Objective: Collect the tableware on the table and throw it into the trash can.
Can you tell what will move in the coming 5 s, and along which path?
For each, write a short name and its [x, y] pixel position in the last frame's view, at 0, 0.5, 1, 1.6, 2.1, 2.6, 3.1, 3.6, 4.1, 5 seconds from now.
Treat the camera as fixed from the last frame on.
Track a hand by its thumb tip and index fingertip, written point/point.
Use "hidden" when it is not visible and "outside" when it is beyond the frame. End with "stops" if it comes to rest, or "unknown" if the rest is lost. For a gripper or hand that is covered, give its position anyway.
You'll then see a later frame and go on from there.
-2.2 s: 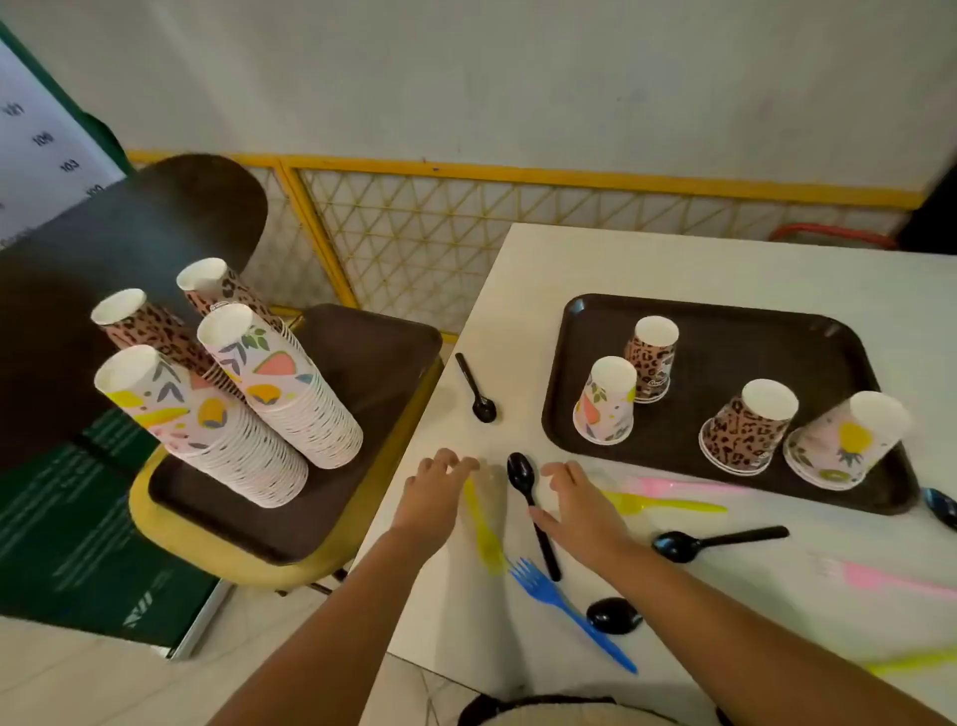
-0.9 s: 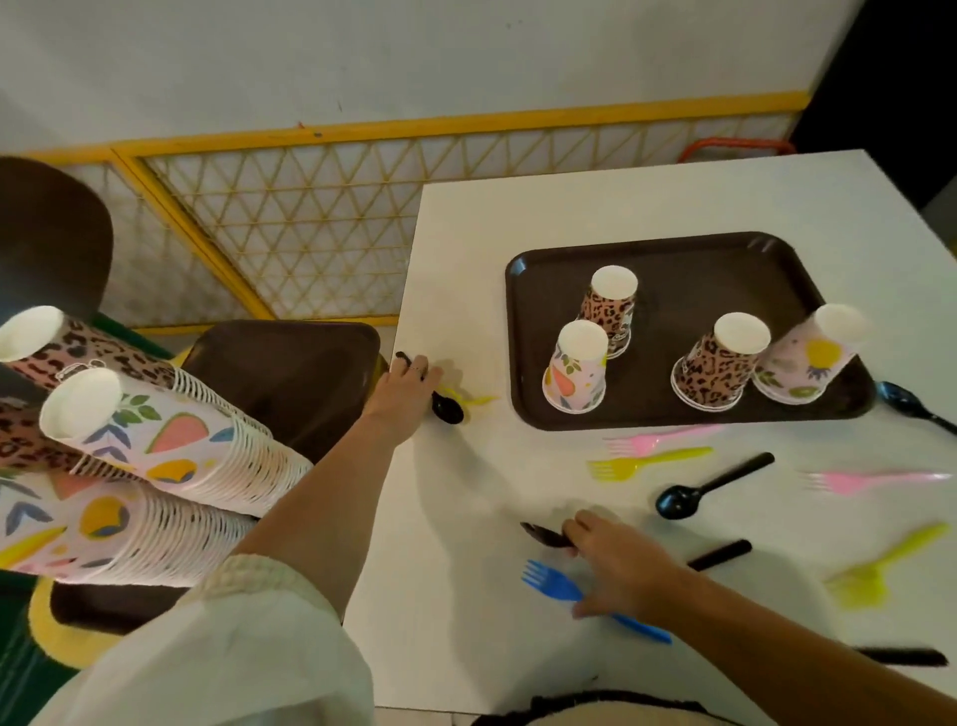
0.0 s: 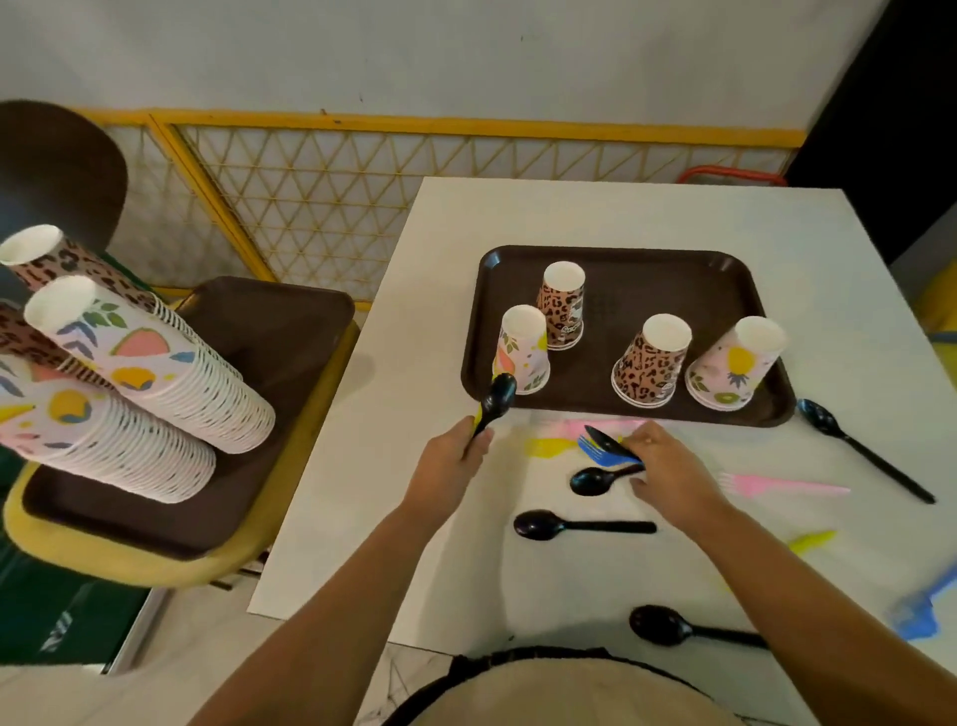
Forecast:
yellow plastic fork: [478, 416] [497, 424] [499, 436] [505, 395] [556, 395] [622, 387] [658, 355] [665, 389] [641, 432] [664, 399]
small black plastic spoon: [492, 407] [504, 407] [504, 425] [517, 398] [567, 394] [615, 406] [679, 356] hidden hidden [678, 404]
black plastic spoon: [610, 445] [583, 419] [563, 430] [555, 500] [616, 413] hidden hidden hidden hidden hidden
blue plastic fork: [604, 455] [590, 458] [577, 461] [592, 449] [607, 439] [641, 466] [682, 498] [692, 434] [657, 482] [675, 455]
black plastic spoon: [610, 477] [610, 434] [597, 449] [592, 518] [631, 444] [643, 420] [698, 397] [735, 432] [697, 478] [724, 443]
yellow plastic fork: [553, 446] [553, 446] [551, 446] [547, 513] [597, 404] hidden hidden hidden hidden hidden
black plastic spoon: [695, 630] [695, 630] [695, 630] [695, 630] [695, 630] [695, 630] [695, 630] [737, 648] [798, 568] [761, 469]
yellow plastic fork: [808, 542] [808, 542] [808, 542] [808, 542] [808, 542] [808, 542] [808, 542] [808, 542] [785, 582] [769, 467]
pink plastic fork: [781, 486] [781, 486] [781, 486] [781, 486] [781, 486] [781, 486] [781, 486] [781, 486] [781, 486] [744, 482]
left hand: [486, 429]/[482, 450] [506, 431]/[517, 462] [504, 449]/[521, 480] [510, 419]/[526, 447] [591, 414]/[578, 439] [663, 434]/[651, 444] [703, 405]/[697, 431] [731, 449]/[716, 455] [686, 473]/[697, 481] [703, 462]/[701, 472]
right hand: [631, 476]/[612, 441] [620, 443]/[609, 421] [595, 457]/[585, 424] [587, 538]/[583, 499] [620, 462]/[613, 456] [630, 464]/[638, 452] [694, 549]/[699, 514] [760, 687]/[755, 667] [796, 572]/[762, 539] [772, 496]/[766, 462]

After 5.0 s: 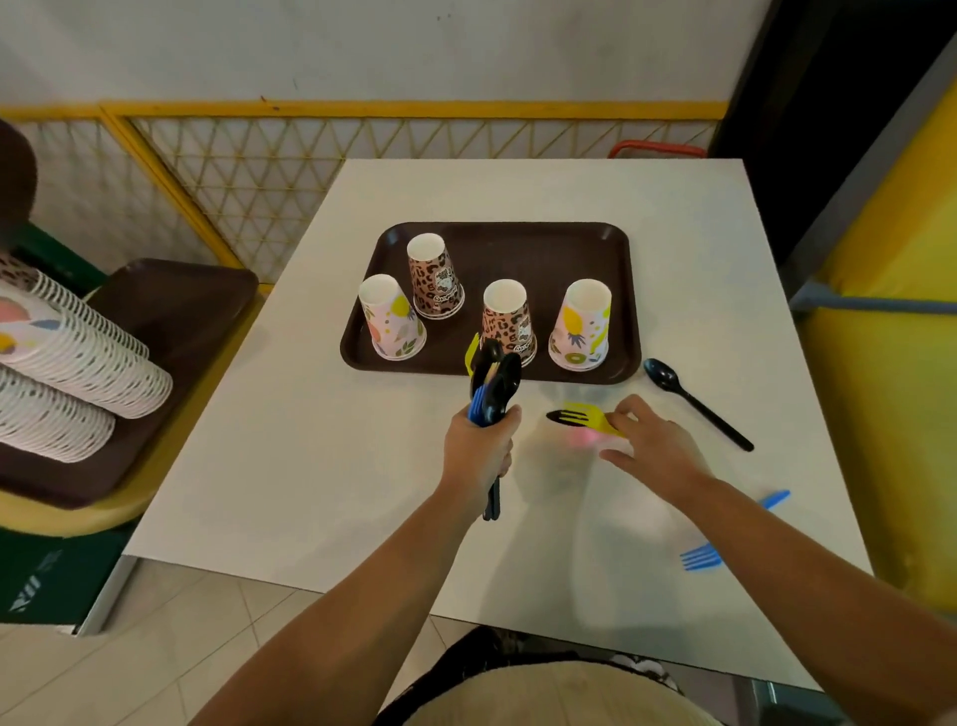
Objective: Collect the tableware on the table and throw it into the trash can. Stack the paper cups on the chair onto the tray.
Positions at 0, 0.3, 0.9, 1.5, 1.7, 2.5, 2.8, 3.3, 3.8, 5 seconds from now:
yellow plastic fork: [473, 355] [494, 348] [545, 346] [631, 364] [651, 376] outside outside hidden hidden hidden
small black plastic spoon: [487, 359] [509, 352] [559, 350] [646, 374] [668, 384] outside outside hidden hidden hidden
blue plastic fork: [478, 404] [496, 398] [541, 391] [616, 410] [635, 420] outside outside outside outside hidden
black plastic spoon: [502, 389] [520, 383] [565, 383] [646, 408] [666, 419] outside outside outside outside hidden
black plastic spoon: [568, 418] [602, 392] [662, 395] [713, 495] [711, 519] hidden hidden hidden hidden hidden
yellow plastic fork: [592, 419] [617, 410] [671, 397] [736, 514] [727, 543] outside outside outside outside hidden
pink plastic fork: [589, 437] hidden hidden hidden hidden outside outside hidden hidden hidden
black plastic spoon: [695, 403] [695, 403] [676, 385] [725, 495] [726, 524] outside outside outside outside hidden
blue plastic fork: [728, 536] [728, 536] [728, 536] [728, 536] [700, 556] outside hidden hidden hidden hidden
left hand: [516, 412]/[504, 420] [531, 408]/[520, 412] [573, 408]/[565, 401] [641, 436]/[635, 429] [659, 446]/[656, 442] outside outside outside outside outside
right hand: [603, 447]/[605, 417] [636, 425]/[639, 422] [686, 412]/[694, 403] [749, 536]/[721, 489] [725, 545]/[719, 509] outside outside outside outside outside

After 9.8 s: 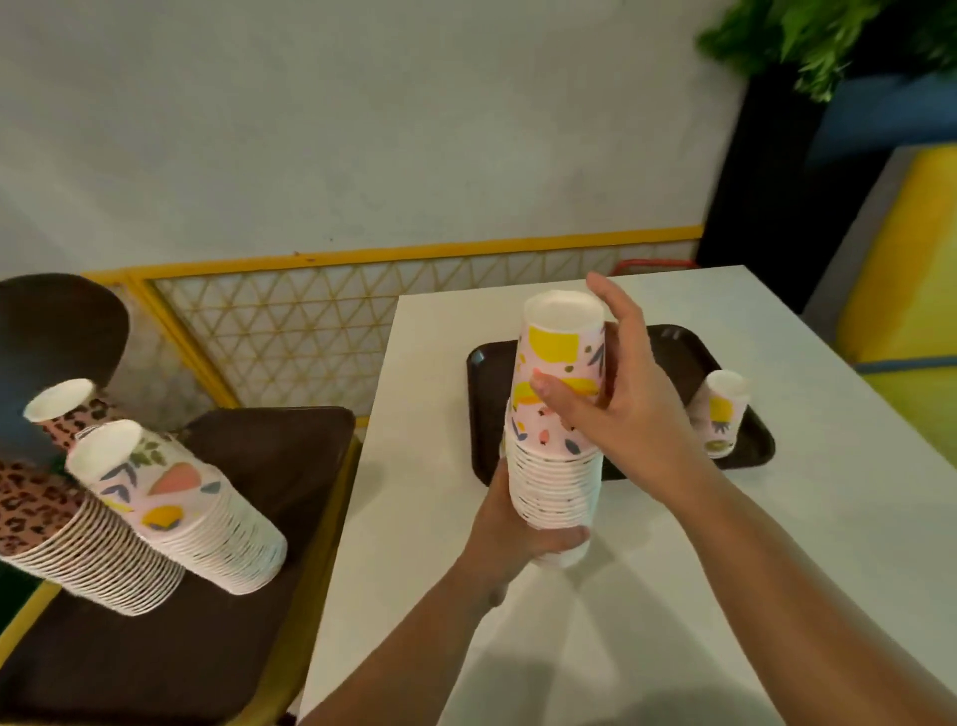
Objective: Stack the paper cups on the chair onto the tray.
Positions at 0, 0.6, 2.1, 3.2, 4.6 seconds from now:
stack of fruit-print paper cups: [555, 427] [653, 401] [664, 417] [637, 420] [646, 423]
fruit-print paper cup: hidden hidden [767, 325] [751, 399] [751, 399]
fruit-print paper cup: hidden hidden hidden [733, 344] [861, 300]
left hand: [592, 539]/[541, 449] [722, 491]/[663, 420] [753, 498]/[677, 428] [745, 485]/[669, 422] [752, 483]/[672, 420]
right hand: [539, 385]/[584, 274] [691, 341]/[707, 287] [730, 328]/[749, 283] [744, 357]/[774, 319] [785, 305]/[812, 278]

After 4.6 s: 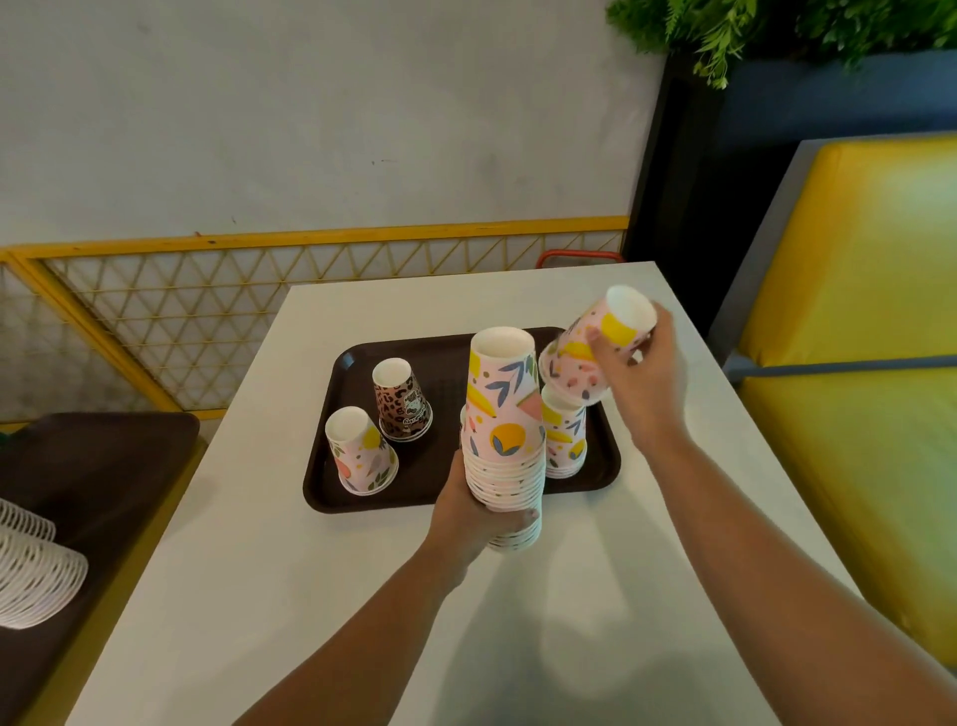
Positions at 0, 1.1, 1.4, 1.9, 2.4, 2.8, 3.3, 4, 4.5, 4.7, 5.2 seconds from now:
stack of fruit-print paper cups: [504, 437] [521, 453] [521, 460] [513, 465] [513, 466] [500, 438] [502, 434] [516, 476] [517, 474] [520, 480] [521, 480]
fruit-print paper cup: [598, 344] [562, 424] [562, 424] [562, 424] [562, 424] [562, 424] hidden hidden hidden hidden hidden
fruit-print paper cup: [502, 392] [525, 374] [531, 362] [564, 319] [546, 328] [601, 299] [563, 398] [568, 446] stops
fruit-print paper cup: hidden hidden hidden hidden hidden [501, 402] [502, 395] [526, 376] [521, 388] [527, 381] [532, 367]
right hand: [590, 330]/[628, 299] [510, 370]/[532, 330] [518, 351]/[539, 321] [564, 290]/[577, 276] [539, 306]/[557, 287] [604, 271]/[627, 262] [549, 361]/[590, 325] [506, 374]/[529, 338] [501, 371]/[520, 331] [508, 354]/[527, 316] [512, 333]/[534, 297]

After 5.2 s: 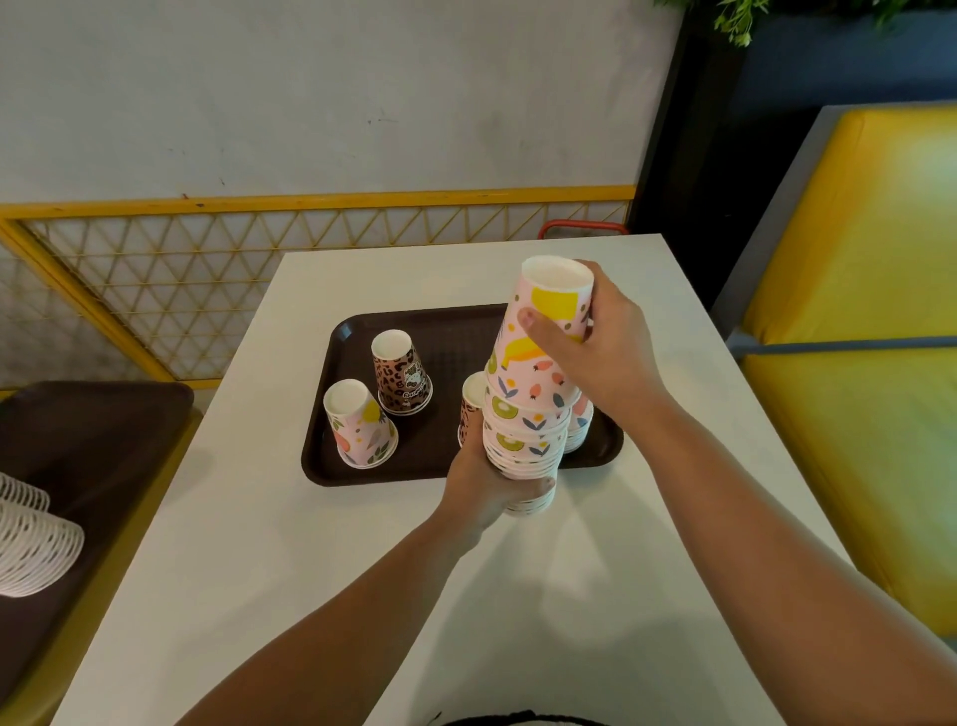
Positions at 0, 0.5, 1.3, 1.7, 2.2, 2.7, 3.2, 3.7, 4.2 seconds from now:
stack of fruit-print paper cups: [525, 457] [513, 418] [519, 410] [524, 410] [521, 448] [522, 442] [519, 439] [525, 442] [508, 420]
fruit-print paper cup: [541, 341] [633, 243] [577, 416] stops
fruit-print paper cup: hidden [515, 392] [521, 381] [526, 373] [537, 343] [528, 360] [526, 361] [550, 333] [630, 254]
left hand: [560, 490]/[507, 405] [545, 490]/[492, 415] [543, 479]/[500, 406] [565, 474]/[511, 400] [554, 479]/[509, 407] [563, 467]/[512, 396] [560, 463]/[509, 394] [564, 471]/[517, 400] [537, 481]/[495, 417]
right hand: [522, 305]/[545, 268] [652, 187]/[671, 187] [570, 312]/[591, 282] [503, 368]/[528, 316] [516, 330]/[545, 279] [510, 332]/[530, 291] [511, 329]/[534, 290] [548, 290]/[572, 255] [646, 202]/[689, 175]

